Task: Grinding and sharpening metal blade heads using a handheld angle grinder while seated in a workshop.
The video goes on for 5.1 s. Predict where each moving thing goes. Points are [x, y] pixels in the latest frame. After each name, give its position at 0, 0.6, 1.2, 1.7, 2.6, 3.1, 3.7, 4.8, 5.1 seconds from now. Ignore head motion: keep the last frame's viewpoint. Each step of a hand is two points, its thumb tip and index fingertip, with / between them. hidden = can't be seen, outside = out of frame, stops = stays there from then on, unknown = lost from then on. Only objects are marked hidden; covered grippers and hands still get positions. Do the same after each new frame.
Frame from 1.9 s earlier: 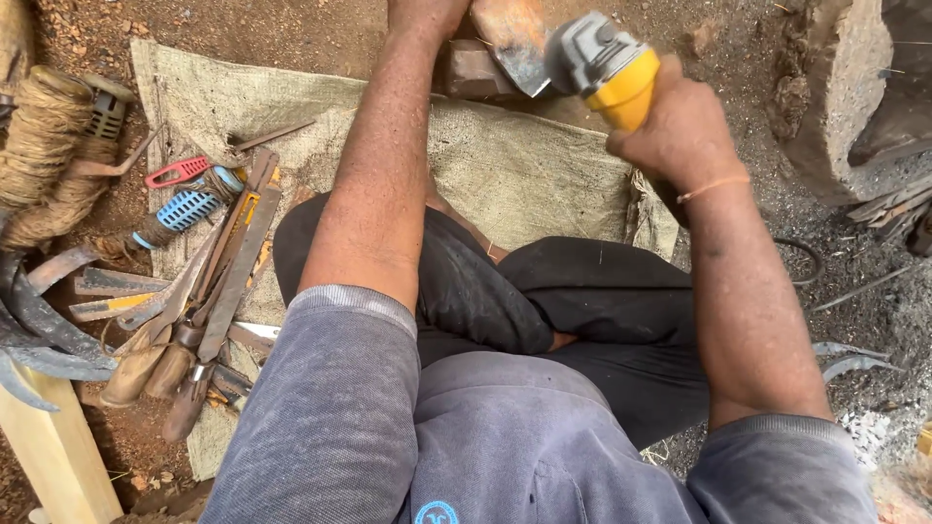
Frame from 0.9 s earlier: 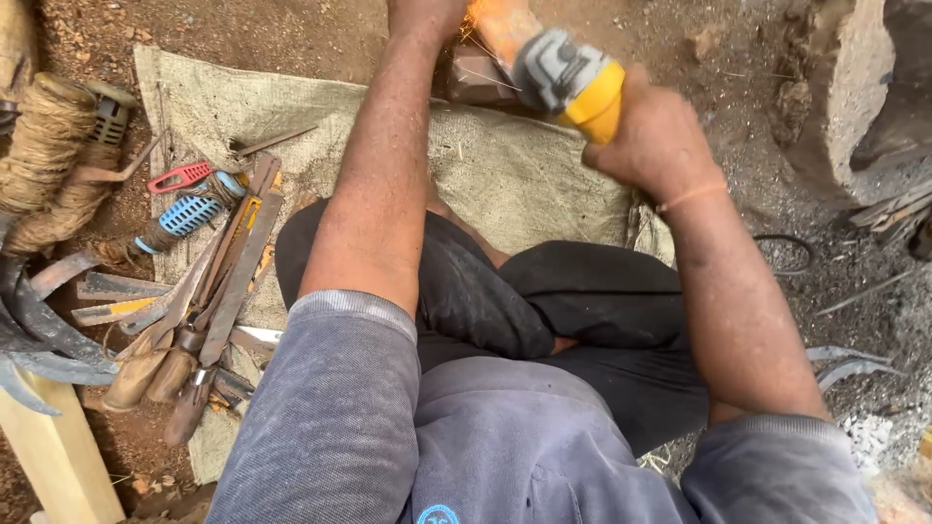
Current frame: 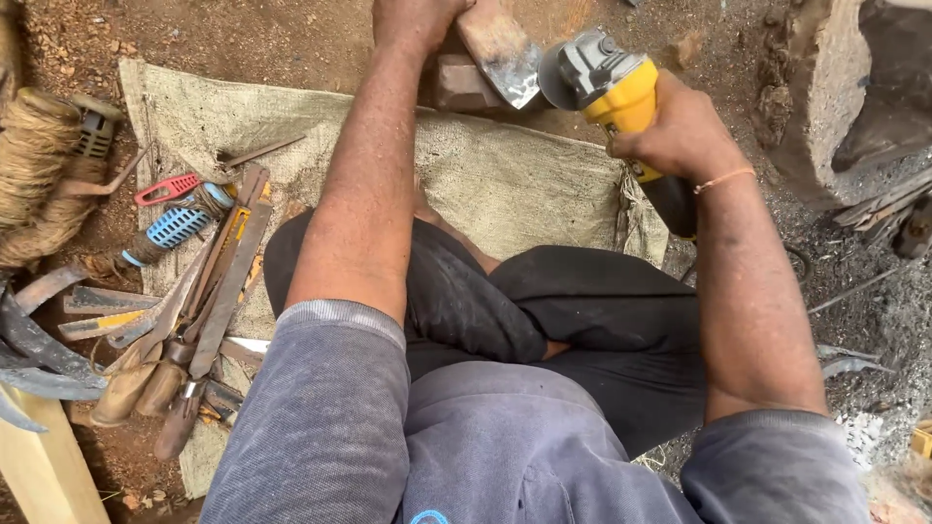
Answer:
yellow angle grinder: [623, 102] [622, 108] [621, 108] [621, 102] [587, 124] [601, 106] [626, 93] [663, 91] [661, 84]
curved metal blade head with socket: [492, 44] [492, 41] [494, 40] [494, 41] [490, 33] [494, 37] [493, 39] [477, 19] outside
left hand: outside outside outside outside outside outside outside [472, 38]/outside [436, 13]/outside
right hand: [620, 149]/[644, 90] [614, 154]/[639, 96] [613, 156]/[637, 96] [609, 156]/[638, 101] [587, 172]/[615, 108] [598, 154]/[633, 94] [615, 143]/[642, 84] [636, 122]/[685, 77] [637, 117]/[683, 75]

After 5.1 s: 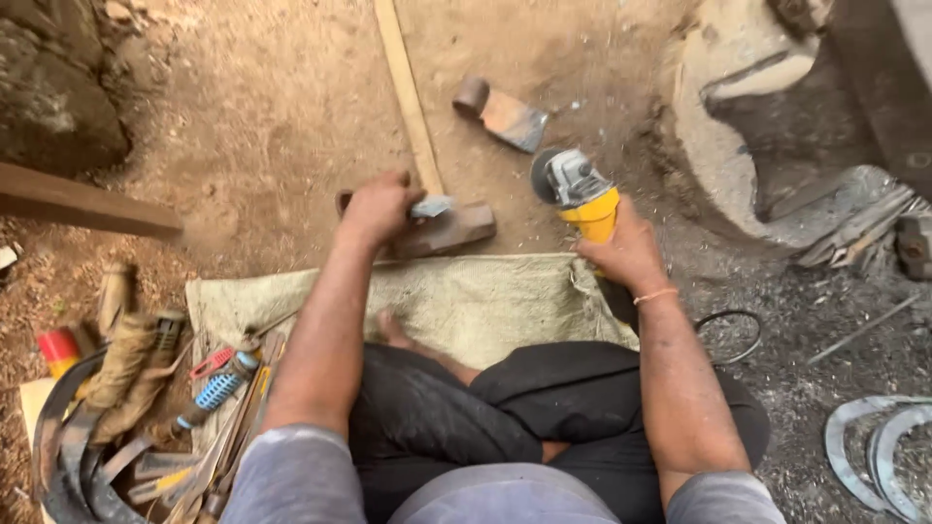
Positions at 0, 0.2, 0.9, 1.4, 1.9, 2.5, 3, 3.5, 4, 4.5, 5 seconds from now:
yellow angle grinder: [591, 215] [591, 218] [589, 229] [570, 238] [562, 236] [560, 238] [555, 241] [548, 247] [537, 252] [550, 235] [534, 249]
curved metal blade head with socket: [419, 205] [421, 183] [459, 212] [461, 218] [464, 211] stops
left hand: [416, 217]/[427, 195] [425, 203]/[425, 180] [425, 201]/[403, 194] [421, 205]/[406, 204] [427, 202]/[407, 202] [434, 203]/[413, 199] [433, 202]/[412, 200] [433, 203]/[416, 200] stops
right hand: [580, 244]/[609, 204] [583, 247]/[609, 207] [584, 250]/[597, 205] [572, 271]/[584, 222] [566, 270]/[582, 227] [567, 275]/[580, 230] [560, 276]/[578, 231] [555, 283]/[571, 237] [546, 286]/[562, 236] [554, 271]/[571, 226] [543, 282]/[554, 235]

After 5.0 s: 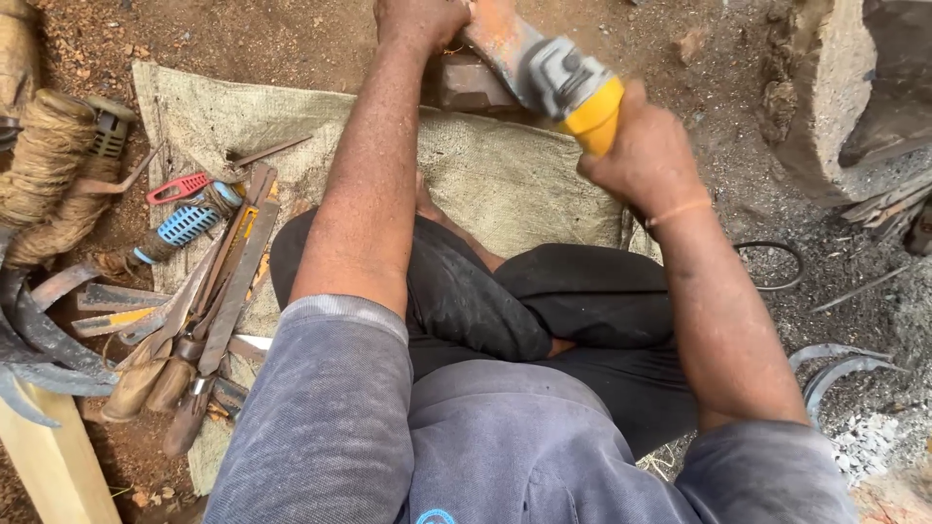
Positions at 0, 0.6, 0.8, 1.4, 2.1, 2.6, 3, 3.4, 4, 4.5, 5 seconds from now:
yellow angle grinder: [593, 114] [634, 93] [644, 94] [630, 105] [615, 101] [614, 71] [609, 66] [602, 65] [597, 91] [686, 124] [790, 158]
curved metal blade head with socket: [499, 32] [508, 38] [504, 36] [501, 35] [495, 26] outside outside outside [487, 4] [473, 32] [473, 32]
left hand: [458, 11]/[438, 2] [464, 6]/[438, 1] [466, 0]/outside [466, 0]/outside outside outside outside outside outside outside outside
right hand: [590, 159]/[624, 102] [622, 138]/[666, 87] [635, 141]/[676, 79] [624, 152]/[646, 95] [603, 149]/[643, 97] [600, 122]/[642, 71] [598, 116]/[635, 62] [593, 115]/[633, 64] [584, 133]/[627, 83] [642, 146]/[681, 93] [742, 163]/[807, 116]

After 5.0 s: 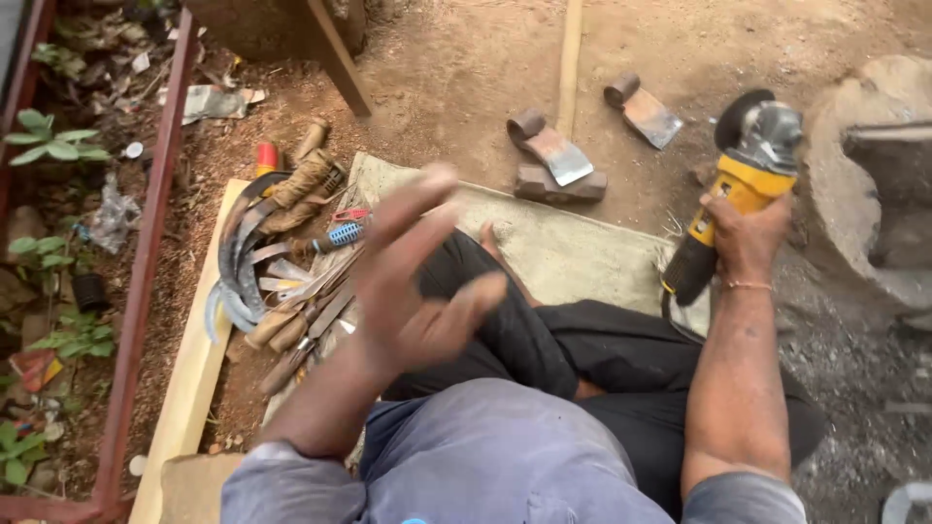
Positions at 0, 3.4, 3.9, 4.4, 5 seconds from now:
yellow angle grinder: [740, 189] [616, 240] stops
curved metal blade head with socket: [549, 147] hidden hidden [554, 183] [553, 184]
right hand: [702, 192]/[744, 164] [610, 266]/[631, 226] [609, 261]/[635, 218] [616, 258]/[640, 214] [611, 260]/[634, 220]

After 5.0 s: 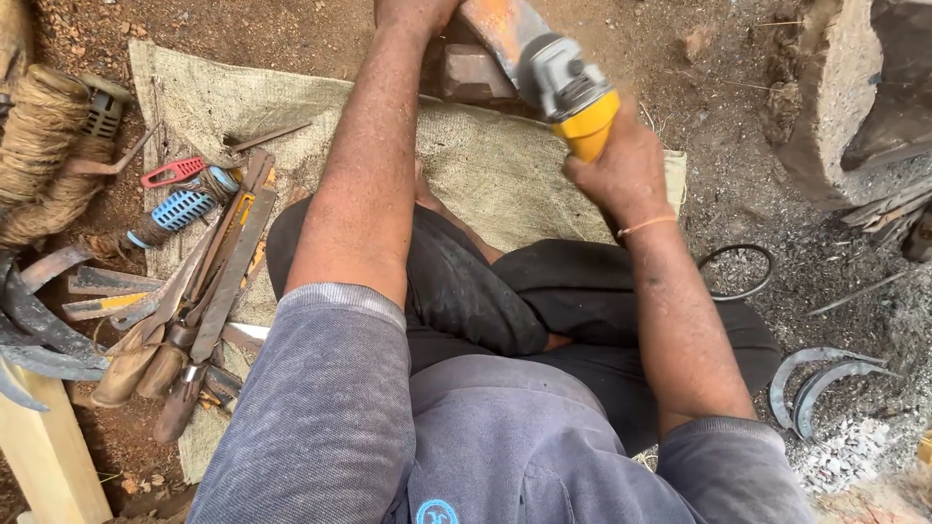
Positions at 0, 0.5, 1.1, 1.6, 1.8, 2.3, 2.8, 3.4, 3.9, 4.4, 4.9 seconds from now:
yellow angle grinder: [587, 124] [601, 117] [599, 119] [592, 112] [609, 84] [597, 79] [618, 94] [638, 94] [614, 120] [604, 117] [617, 109]
right hand: [575, 157]/[612, 101] [586, 153]/[624, 106] [589, 157]/[622, 101] [587, 156]/[625, 99] [599, 130]/[641, 78] [592, 129]/[630, 73] [608, 141]/[647, 76] [635, 142]/[670, 91] [601, 155]/[638, 106] [588, 161]/[623, 106] [599, 151]/[641, 98]

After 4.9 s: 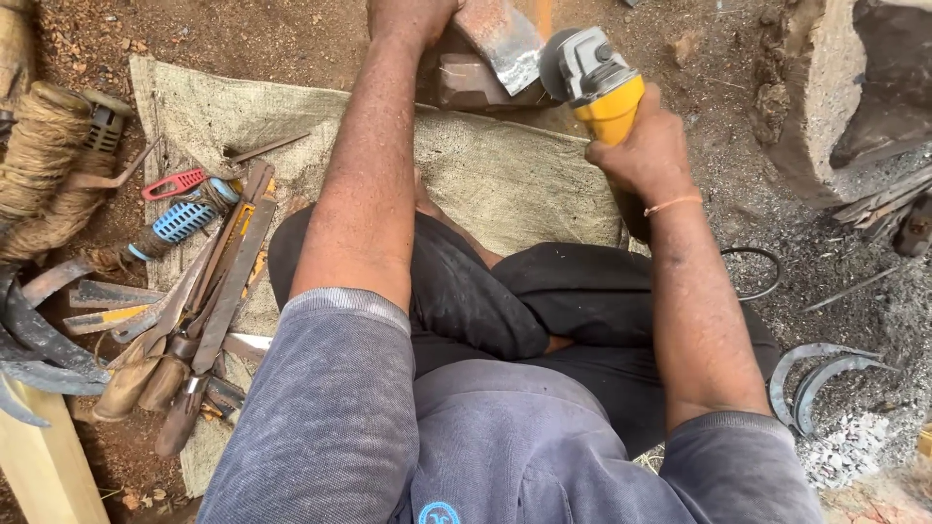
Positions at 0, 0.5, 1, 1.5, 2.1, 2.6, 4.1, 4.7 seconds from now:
yellow angle grinder: [610, 109] [596, 126] [581, 137] [584, 127] [574, 135] [574, 136] [603, 106] [681, 129]
right hand: [594, 152]/[634, 98] [583, 163]/[620, 108] [569, 171]/[602, 111] [573, 164]/[612, 103] [565, 170]/[598, 117] [565, 170]/[598, 115] [589, 147]/[627, 92] [646, 140]/[693, 97]

